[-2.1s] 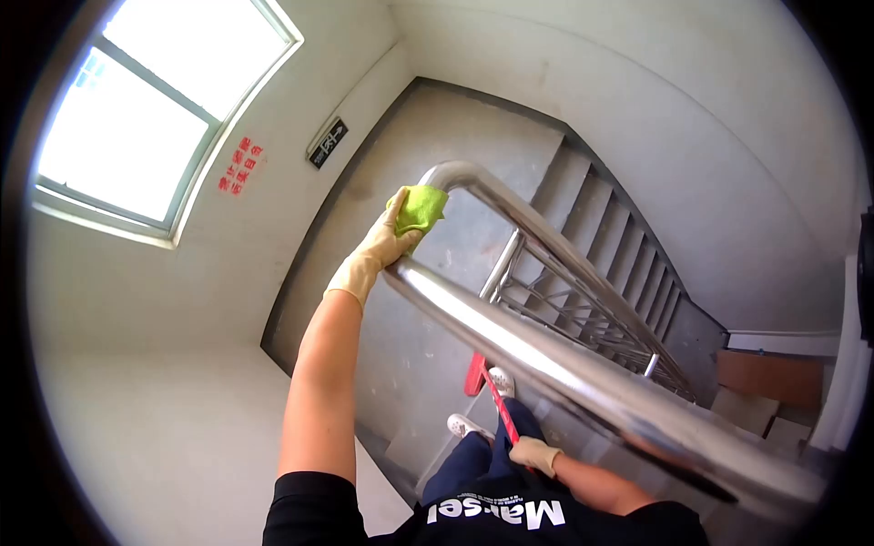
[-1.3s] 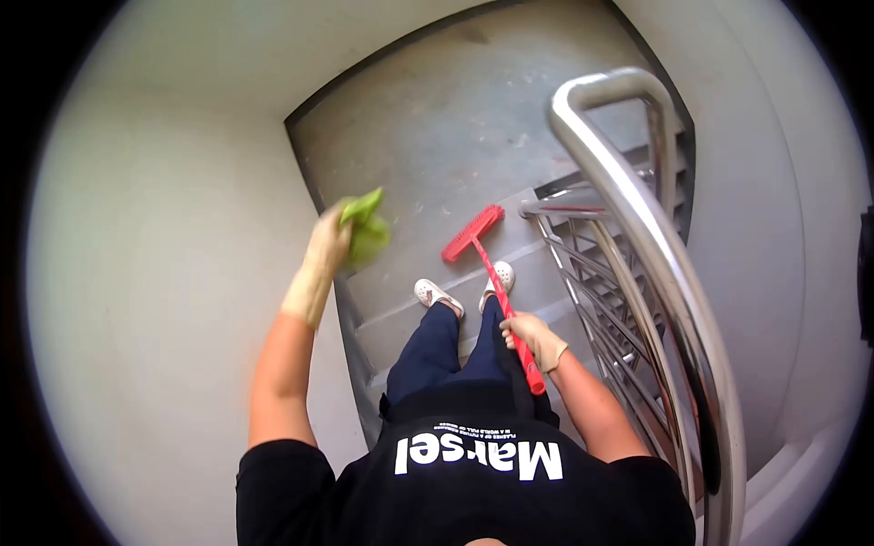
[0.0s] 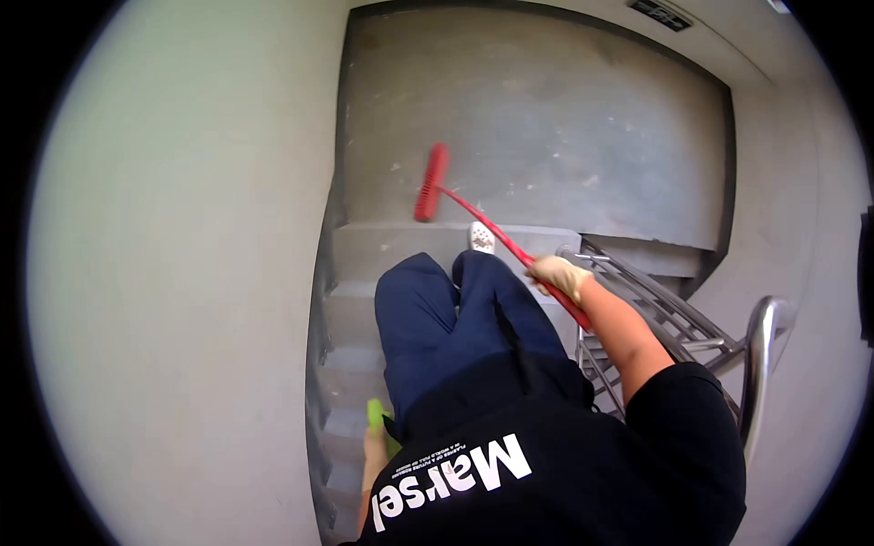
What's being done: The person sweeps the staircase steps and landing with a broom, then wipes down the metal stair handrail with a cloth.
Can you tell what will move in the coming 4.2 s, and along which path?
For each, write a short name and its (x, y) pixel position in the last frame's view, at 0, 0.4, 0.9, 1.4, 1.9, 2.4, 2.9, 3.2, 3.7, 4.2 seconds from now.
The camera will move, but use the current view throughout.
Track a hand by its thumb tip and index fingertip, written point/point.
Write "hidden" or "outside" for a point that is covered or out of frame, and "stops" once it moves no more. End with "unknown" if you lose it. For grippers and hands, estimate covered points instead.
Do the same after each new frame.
red broom: (492, 227) (635, 240) (537, 167) (527, 135) (535, 68) (505, 45) (747, 193) (743, 127) (772, 344) (837, 273)
green cleaning cloth: (382, 426) (369, 377) (351, 294) (320, 250) (344, 233) (366, 186) (391, 96) (393, 99) (467, 40) (765, 73)
left hand: (384, 425)/(383, 422) (362, 372)/(359, 367) (344, 287)/(343, 283) (307, 235)/(309, 235) (331, 221)/(332, 225) (354, 167)/(349, 173) (388, 72)/(392, 75) (394, 69)/(395, 71) outside/(480, 6) (777, 49)/(758, 39)
right hand: (527, 274)/(529, 273) (640, 302)/(636, 292) (565, 229)/(560, 215) (564, 182)/(562, 182) (572, 127)/(569, 124) (556, 72)/(555, 81) (770, 287)/(766, 296) (767, 257)/(757, 264) (750, 426)/(737, 435) (820, 339)/(809, 341)

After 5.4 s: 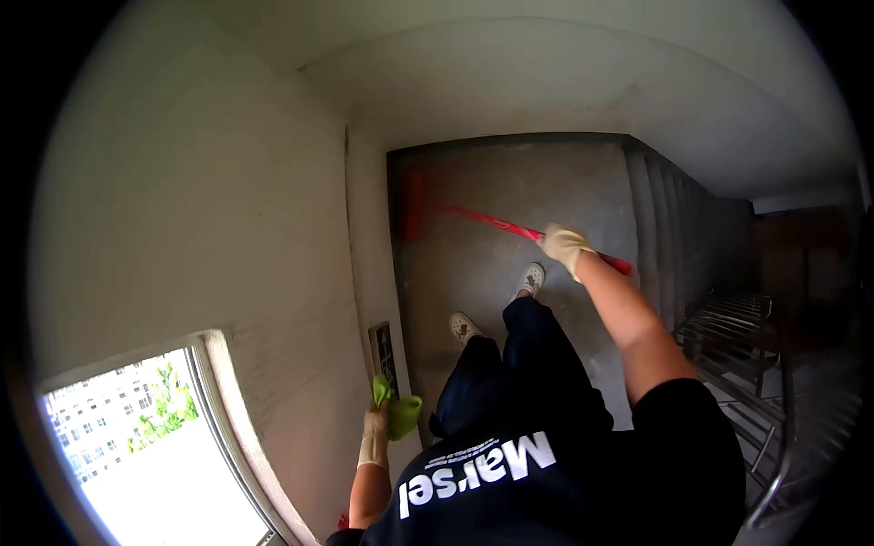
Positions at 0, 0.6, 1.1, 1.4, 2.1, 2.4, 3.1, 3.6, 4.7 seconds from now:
red broom: (498, 224) (682, 271) (551, 337) (618, 313) (542, 397) (625, 343) (606, 395) (635, 378) (669, 405)
green cleaning cloth: (399, 411) (421, 294) (454, 173) (471, 184) (510, 246) (521, 260) (508, 247) (593, 274) (775, 506)
left hand: (387, 400)/(386, 396) (416, 280)/(411, 276) (467, 163)/(466, 161) (485, 173)/(483, 169) (525, 238)/(524, 233) (542, 252)/(541, 243) (529, 231)/(523, 225) (604, 263)/(607, 257) (776, 510)/(775, 501)
right hand: (543, 239)/(554, 241) (691, 334)/(690, 342) (482, 399)/(477, 400) (566, 343)/(554, 341) (481, 471)/(482, 469) (580, 392)/(573, 389) (543, 453)/(538, 450) (575, 438)/(567, 436) (620, 456)/(608, 457)

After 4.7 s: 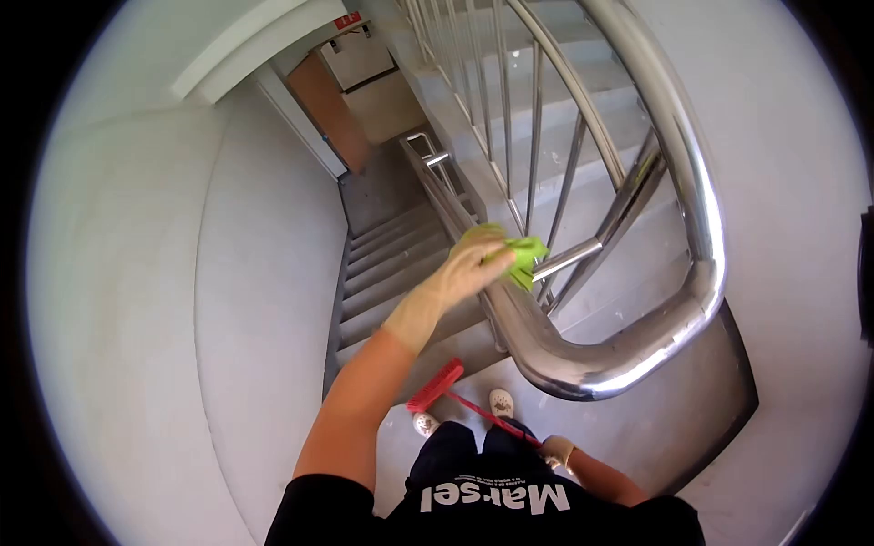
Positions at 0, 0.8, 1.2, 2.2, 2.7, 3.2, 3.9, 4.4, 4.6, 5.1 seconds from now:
red broom: (485, 414) (454, 398) (443, 353) (344, 377) (344, 389) (376, 352) (390, 341) (420, 344) (422, 326) (386, 334)
green cleaning cloth: (516, 257) (329, 456) (360, 533) (387, 530) (386, 532) (367, 512) (355, 505) (344, 487) (335, 470) (322, 454)
left hand: (515, 257)/(517, 249) (321, 441)/(333, 444) (349, 520)/(354, 525) (376, 521)/(387, 527) (376, 526)/(386, 531) (357, 507)/(367, 508) (345, 497)/(354, 500) (336, 474)/(344, 480) (329, 457)/(335, 463) (314, 445)/(322, 451)
right hand: (537, 451)/(542, 458) (506, 440)/(512, 443) (479, 398)/(485, 396) (362, 383)/(365, 385) (364, 390)/(370, 389) (397, 359)/(401, 360) (413, 351)/(413, 348) (444, 361)/(449, 362) (437, 348)/(442, 350) (389, 350)/(390, 349)

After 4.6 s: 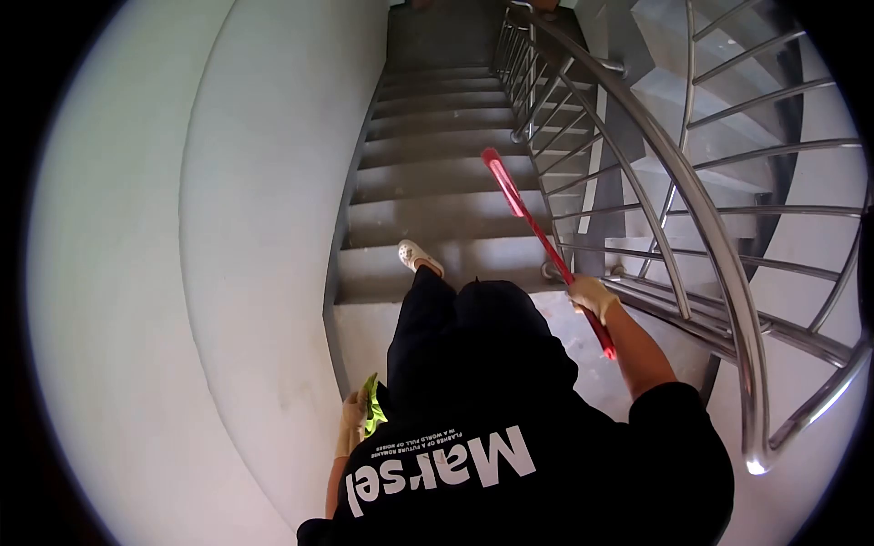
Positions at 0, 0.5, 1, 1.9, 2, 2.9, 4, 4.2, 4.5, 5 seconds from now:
red broom: (552, 254) (468, 222) (399, 199) (471, 181) (478, 180) (510, 167) (386, 143) (377, 148) (435, 138) (482, 128)
green cleaning cloth: (371, 407) (338, 367) (349, 344) (361, 340) (360, 333) (356, 274) (380, 275) (378, 294) (382, 298) (373, 269)
left hand: (365, 389)/(367, 394) (328, 353)/(334, 359) (336, 334)/(346, 341) (349, 329)/(357, 335) (349, 322)/(357, 328) (351, 259)/(355, 268) (371, 266)/(378, 275) (367, 284)/(377, 290) (370, 286)/(376, 299) (363, 253)/(364, 265)
right hand: (567, 295)/(567, 296) (466, 246)/(468, 245) (419, 217)/(423, 219) (491, 199)/(493, 200) (500, 205)/(502, 206) (514, 194)/(511, 194) (403, 146)/(406, 149) (393, 152)/(396, 155) (459, 143)/(463, 146) (509, 145)/(508, 145)

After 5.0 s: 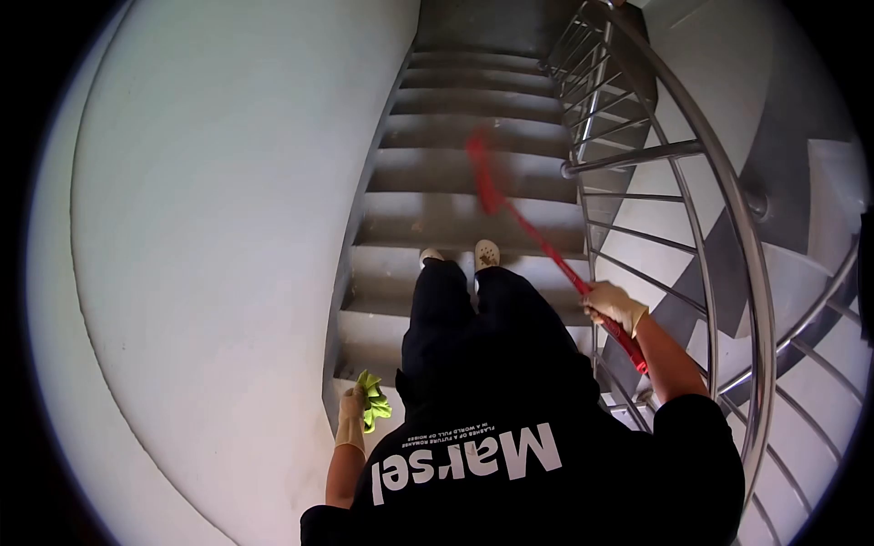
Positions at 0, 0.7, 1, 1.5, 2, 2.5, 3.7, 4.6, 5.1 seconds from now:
red broom: (552, 254) (550, 179) (504, 165) (429, 142) (410, 158) (492, 140) (535, 126) (423, 93) (421, 106)
green cleaning cloth: (371, 401) (357, 296) (347, 289) (370, 288) (387, 335) (389, 311) (365, 230) (381, 211) (381, 219)
left hand: (359, 383)/(360, 389) (348, 275)/(348, 287) (337, 279)/(343, 287) (358, 276)/(365, 284) (375, 324)/(383, 332) (378, 299)/(386, 304) (359, 215)/(363, 223) (372, 202)/(380, 209) (372, 211)/(378, 217)
right hand: (583, 301)/(581, 299) (563, 228)/(560, 227) (504, 187)/(505, 191) (442, 157)/(447, 159) (426, 169)/(433, 171) (512, 159)/(516, 161) (540, 159)/(539, 156) (437, 102)/(440, 103) (438, 113)/(442, 113)

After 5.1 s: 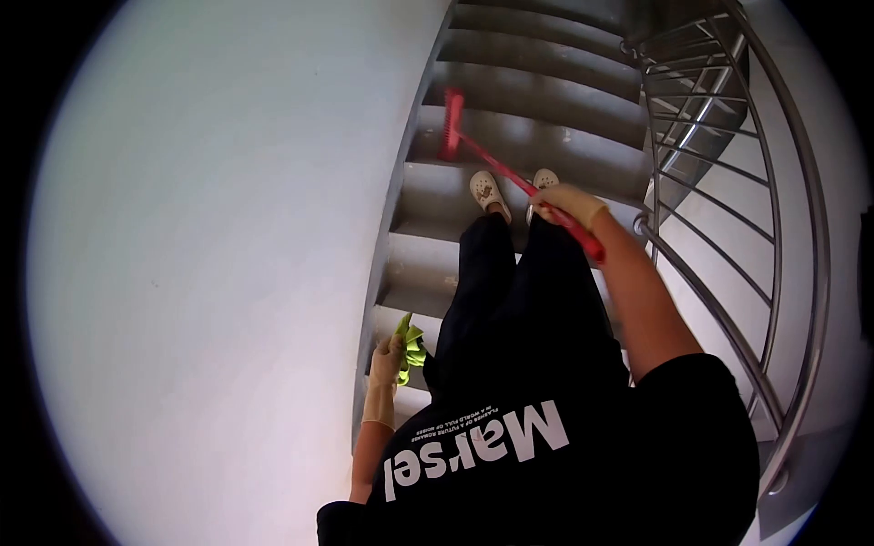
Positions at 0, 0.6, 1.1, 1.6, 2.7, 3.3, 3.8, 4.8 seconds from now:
red broom: (508, 173) (643, 204) (666, 195) (648, 136) (544, 47) (607, 69) (632, 87) (617, 49)
green cleaning cloth: (411, 349) (428, 309) (443, 298) (413, 209) (463, 220) (470, 210) (473, 192) (424, 90)
left hand: (399, 337)/(406, 338) (417, 290)/(423, 296) (434, 275)/(437, 281) (406, 188)/(409, 199) (450, 194)/(455, 209) (460, 195)/(467, 204) (465, 173)/(466, 186) (423, 77)/(426, 89)
right hand: (534, 203)/(542, 207) (655, 254)/(652, 253) (673, 242)/(670, 233) (640, 174)/(638, 174) (575, 75)/(576, 79) (632, 91)/(638, 95) (665, 122)/(662, 125) (603, 61)/(605, 64)

